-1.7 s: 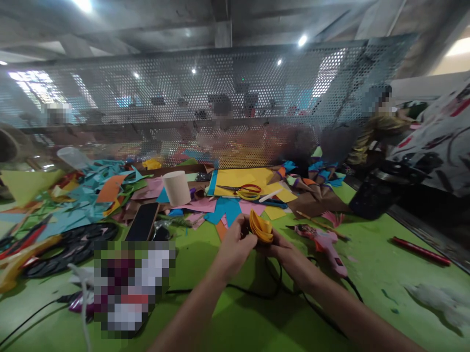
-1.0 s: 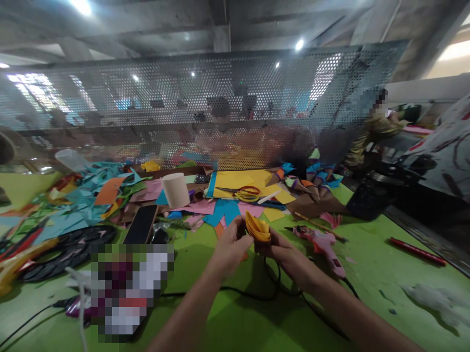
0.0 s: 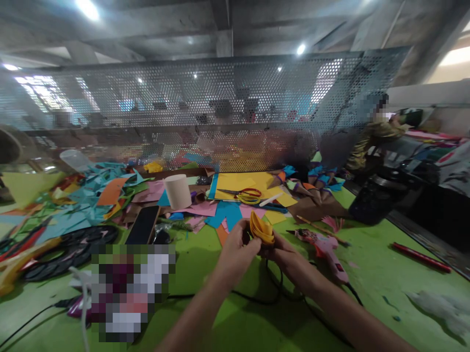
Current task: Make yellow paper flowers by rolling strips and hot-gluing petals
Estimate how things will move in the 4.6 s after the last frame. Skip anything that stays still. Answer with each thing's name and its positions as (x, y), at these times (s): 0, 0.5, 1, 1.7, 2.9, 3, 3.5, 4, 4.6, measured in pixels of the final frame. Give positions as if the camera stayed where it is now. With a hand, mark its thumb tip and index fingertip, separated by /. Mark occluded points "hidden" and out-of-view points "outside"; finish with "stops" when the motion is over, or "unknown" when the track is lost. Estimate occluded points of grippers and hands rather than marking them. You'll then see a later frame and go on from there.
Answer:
yellow rolled paper flower: (261, 231) (264, 231) (279, 247) (282, 251) (284, 244) (284, 245) (281, 251) (278, 254) (279, 257)
left hand: (260, 239)/(260, 226) (259, 241)/(263, 227) (266, 256)/(274, 241) (269, 249)/(282, 244) (271, 243)/(280, 233) (270, 242)/(283, 233) (270, 246)/(280, 235) (265, 247)/(275, 245) (268, 247)/(279, 247)
right hand: (263, 254)/(252, 225) (267, 257)/(254, 227) (271, 266)/(264, 237) (268, 264)/(260, 232) (265, 261)/(260, 241) (266, 262)/(259, 238) (269, 260)/(264, 218) (268, 261)/(263, 221) (266, 260)/(260, 224)

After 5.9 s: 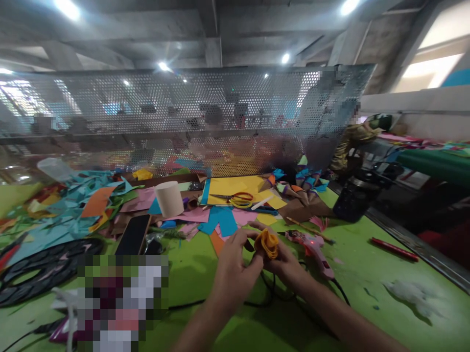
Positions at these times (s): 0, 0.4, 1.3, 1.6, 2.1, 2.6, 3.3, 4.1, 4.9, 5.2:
yellow rolled paper flower: (268, 244) (266, 240) (265, 241) (265, 243) (267, 240) (265, 242) (265, 245) (263, 246) (261, 254) (250, 238)
left hand: (259, 251)/(262, 238) (266, 254)/(262, 230) (265, 255)/(264, 231) (265, 259)/(267, 235) (255, 243)/(250, 232) (251, 244)/(251, 245) (253, 253)/(259, 241) (259, 257)/(262, 235) (270, 281)/(271, 249) (263, 252)/(253, 235)
right hand: (261, 265)/(251, 222) (262, 262)/(255, 219) (257, 264)/(252, 221) (260, 268)/(250, 227) (261, 263)/(253, 229) (256, 264)/(251, 223) (255, 265)/(250, 223) (257, 270)/(248, 227) (270, 287)/(244, 231) (264, 248)/(257, 220)

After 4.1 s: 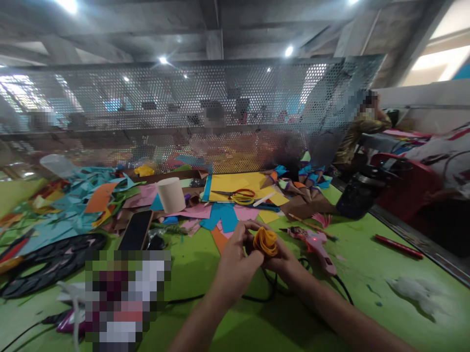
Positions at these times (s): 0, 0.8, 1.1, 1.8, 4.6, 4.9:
yellow rolled paper flower: (265, 242) (263, 250) (252, 235) (256, 229) hidden (249, 232)
left hand: (261, 253)/(264, 231) (272, 276)/(273, 246) (266, 248)/(255, 231) (265, 246)/(256, 230) unknown
right hand: (259, 266)/(250, 223) (272, 282)/(245, 227) (266, 244)/(259, 216) (271, 234)/(272, 228) (324, 258)/(330, 261) (325, 255)/(328, 257)

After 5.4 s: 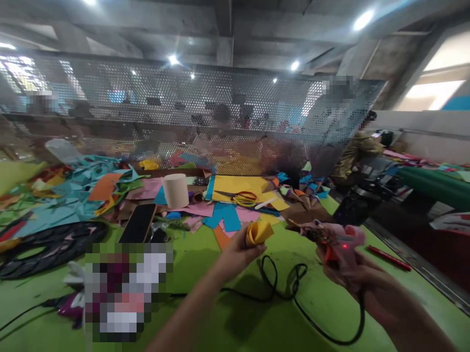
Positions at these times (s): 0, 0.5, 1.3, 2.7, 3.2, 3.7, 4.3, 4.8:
yellow rolled paper flower: (258, 234) (261, 236) (262, 234) (251, 227) (261, 232) (263, 235) stops
pink hot glue gun: (336, 239) (318, 249) (312, 242) (323, 253) (327, 253) stops
left hand: (268, 247)/(262, 231) (266, 248)/(261, 235) (257, 248)/(257, 235) (263, 247)/(258, 231) (267, 259)/(265, 232) (268, 262)/(267, 230) (260, 257)/(263, 236) (256, 256)/(258, 241)
right hand: (338, 266)/(329, 251) (313, 263)/(307, 256) (307, 257)/(293, 244) (323, 258)/(333, 275) (295, 245)/(288, 236) (282, 248)/(278, 235) (275, 244)/(277, 257) (272, 244)/(274, 257)

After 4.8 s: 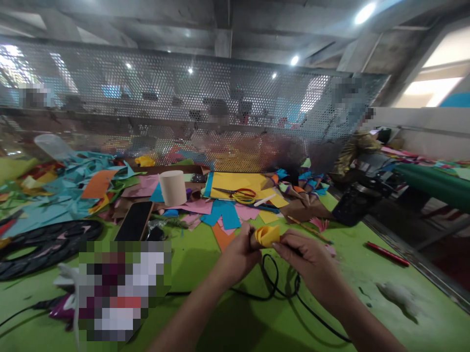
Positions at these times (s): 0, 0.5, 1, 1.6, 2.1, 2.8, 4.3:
yellow rolled paper flower: (266, 236) (266, 238) (266, 239) (267, 237) (267, 238) (267, 238) (246, 219)
left hand: (256, 254)/(258, 239) (257, 256)/(258, 241) (258, 254)/(257, 241) (270, 258)/(267, 236) (269, 261)/(267, 235) (271, 257)/(264, 238) (259, 242)/(249, 228)
right hand: (272, 242)/(274, 255) (272, 243)/(277, 260) (274, 245)/(280, 264) (275, 248)/(275, 258) (267, 255)/(267, 251) (264, 252)/(263, 248) (274, 230)/(266, 227)

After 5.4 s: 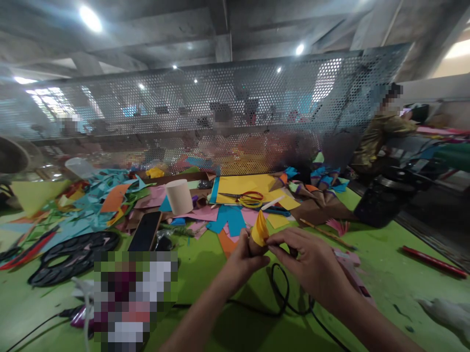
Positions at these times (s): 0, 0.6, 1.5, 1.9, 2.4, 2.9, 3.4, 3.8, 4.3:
yellow rolled paper flower: (258, 233) (256, 236) (250, 232) (250, 233) (250, 235) (247, 232) stops
left hand: (270, 260)/(259, 238) (260, 240)/(257, 237) (254, 238)/(252, 236) stops
right hand: (273, 245)/(267, 246) (274, 252)/(264, 253) (271, 250)/(261, 245) (269, 252)/(258, 248) (270, 257)/(257, 253) (271, 252)/(261, 248) (269, 256)/(257, 248) (270, 257)/(257, 251) (272, 254)/(260, 252)

